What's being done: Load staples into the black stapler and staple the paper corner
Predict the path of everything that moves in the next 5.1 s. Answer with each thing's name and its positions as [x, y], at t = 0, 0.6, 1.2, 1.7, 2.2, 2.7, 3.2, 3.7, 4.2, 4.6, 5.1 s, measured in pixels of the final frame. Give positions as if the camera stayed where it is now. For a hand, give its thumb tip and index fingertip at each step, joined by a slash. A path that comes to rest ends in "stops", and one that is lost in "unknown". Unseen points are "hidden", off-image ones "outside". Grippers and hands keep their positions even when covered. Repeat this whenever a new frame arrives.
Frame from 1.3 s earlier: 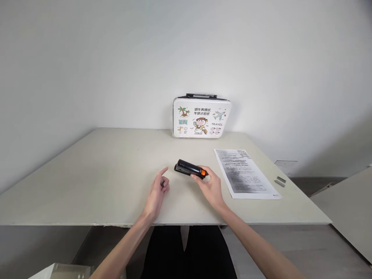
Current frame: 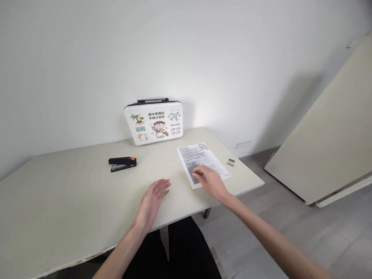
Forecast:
black stapler with orange button: [123, 163] [123, 163] [123, 163] [123, 163] [123, 163] [123, 163] [123, 163] [123, 163] [116, 168] stops
printed paper sheets: [202, 163] [202, 163] [201, 165] [162, 198] [132, 214] [127, 214] [125, 215] [122, 210] stops
strip of staples: [188, 181] [240, 162] [233, 170] [233, 170] [229, 166] [226, 162] [164, 160] [151, 164] [136, 168] stops
strip of staples: [231, 160] [231, 160] [231, 160] [231, 160] [231, 160] [225, 160] [165, 160] [152, 163] [137, 168] [142, 166] [142, 166]
strip of staples: [231, 164] [231, 164] [231, 164] [231, 164] [229, 164] [226, 163] [166, 162] [152, 165] [137, 169] [142, 168] [142, 168]
left hand: [157, 182]/[164, 182] [128, 199]/[132, 199] [118, 201]/[120, 202] [144, 204]/[142, 197] [125, 219]/[127, 200] [119, 219]/[121, 198] [118, 221]/[122, 201] [118, 220]/[122, 200] [116, 221]/[121, 200] [116, 218]/[122, 201] [114, 213]/[115, 201]
right hand: [196, 174]/[193, 175] [241, 163]/[237, 163] [209, 177]/[204, 171] [174, 219]/[166, 204] [219, 182]/[223, 169] [218, 161]/[223, 157] [160, 162]/[158, 160] [140, 168]/[134, 163] [129, 174]/[125, 167] [153, 161]/[153, 155] [188, 181]/[184, 177]

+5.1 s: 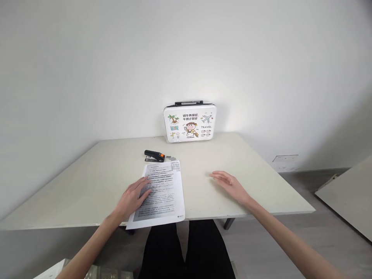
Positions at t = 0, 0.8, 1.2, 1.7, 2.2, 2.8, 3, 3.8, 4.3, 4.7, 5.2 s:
black stapler with orange button: [155, 156] [155, 156] [157, 155] [160, 154] [213, 181] [215, 184] stops
left hand: [151, 191]/[152, 182] [151, 183]/[148, 173] [157, 160]/[156, 152] [160, 155]/[159, 152] [211, 184]/[211, 177] [204, 190]/[200, 184] [206, 188]/[201, 187] [192, 189]/[190, 186] [183, 187]/[183, 177] [169, 156]/[170, 154] [169, 152]/[170, 152]
right hand: [217, 180]/[213, 175] [221, 184]/[217, 184] [220, 183]/[217, 185] [220, 183]/[217, 185] [232, 175]/[227, 176] [226, 176]/[221, 181] [225, 178]/[220, 181] [217, 187]/[219, 181] stops

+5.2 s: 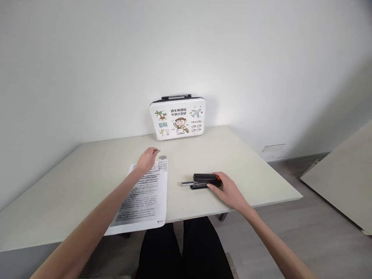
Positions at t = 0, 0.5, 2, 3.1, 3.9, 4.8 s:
printed paper sheets: [141, 194] [141, 194] [141, 194] [144, 193] [164, 218] [172, 217]
strip of staples: [158, 151] [179, 179] hidden hidden hidden hidden
left hand: [156, 152]/[158, 152] [182, 180]/[183, 180] [184, 192]/[184, 190] [163, 224]/[167, 192] outside/[185, 232] [187, 205]/[195, 191]
right hand: [210, 184]/[211, 177] [210, 184]/[211, 178] [212, 184]/[211, 178] [210, 187]/[209, 182] [209, 188]/[209, 184] [205, 171]/[204, 170]

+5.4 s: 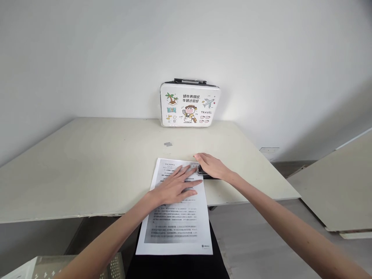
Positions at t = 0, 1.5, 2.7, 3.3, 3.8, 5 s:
black stapler with orange button: [210, 170] [211, 174] [229, 172] [255, 165] [227, 175] [188, 172]
printed paper sheets: [177, 203] [177, 203] [175, 204] [230, 161] [239, 161] [239, 161]
left hand: [196, 195]/[202, 183] [195, 195]/[202, 184] [154, 215]/[165, 193] [228, 172]/[218, 157] [188, 180]/[187, 167] [171, 184]/[173, 172]
right hand: [196, 155]/[194, 160] [199, 160]/[194, 162] [234, 176]/[230, 173] [263, 171]/[255, 166] [233, 180]/[229, 176] [207, 170]/[201, 167]

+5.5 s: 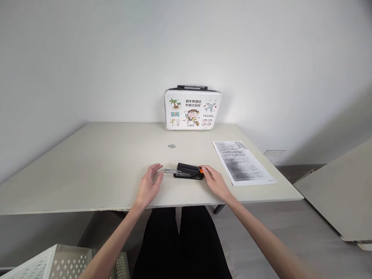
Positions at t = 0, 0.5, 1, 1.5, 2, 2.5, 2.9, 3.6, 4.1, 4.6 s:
black stapler with orange button: [189, 171] [190, 172] [191, 170] [191, 166] [162, 156] [156, 144] stops
strip of staples: hidden hidden [172, 171] [165, 173] [159, 176] [152, 179] [193, 170] [265, 160] stops
left hand: [163, 173]/[161, 166] [157, 167]/[162, 166] [169, 163]/[175, 159] [173, 176]/[174, 163] [154, 172]/[155, 170] [149, 169]/[153, 164] [189, 160]/[197, 161] [161, 166]/[162, 168] stops
right hand: [204, 167]/[198, 169] [195, 174]/[193, 168] [203, 173]/[188, 173] [200, 172]/[195, 165] [164, 158]/[166, 153] [160, 162]/[159, 158] [190, 172]/[189, 171] [262, 159]/[262, 159] [262, 169]/[259, 165] [253, 171]/[253, 165]

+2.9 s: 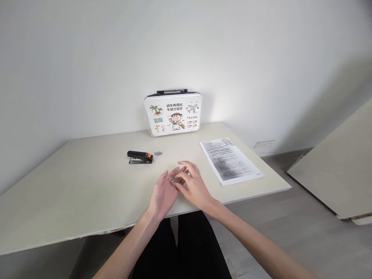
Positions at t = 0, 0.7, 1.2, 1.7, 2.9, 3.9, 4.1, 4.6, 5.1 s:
printed paper sheets: [229, 160] [229, 160] [229, 160] [224, 160] [180, 197] [146, 190] stops
strip of staples: [175, 181] [252, 156] [249, 158] stops
left hand: [172, 170]/[181, 169] [143, 181]/[146, 181] [144, 182]/[147, 183] [143, 182]/[146, 183] [164, 191]/[165, 183] [155, 172]/[151, 163] [149, 170]/[148, 163] [122, 184]/[122, 176] [123, 183]/[123, 175]
right hand: [175, 182]/[174, 181] [249, 156]/[250, 155] [250, 166]/[247, 163] [241, 170]/[241, 163] [199, 211]/[195, 183] [177, 204]/[172, 191] [187, 194]/[182, 190] [208, 181]/[205, 182] [211, 179]/[208, 182]

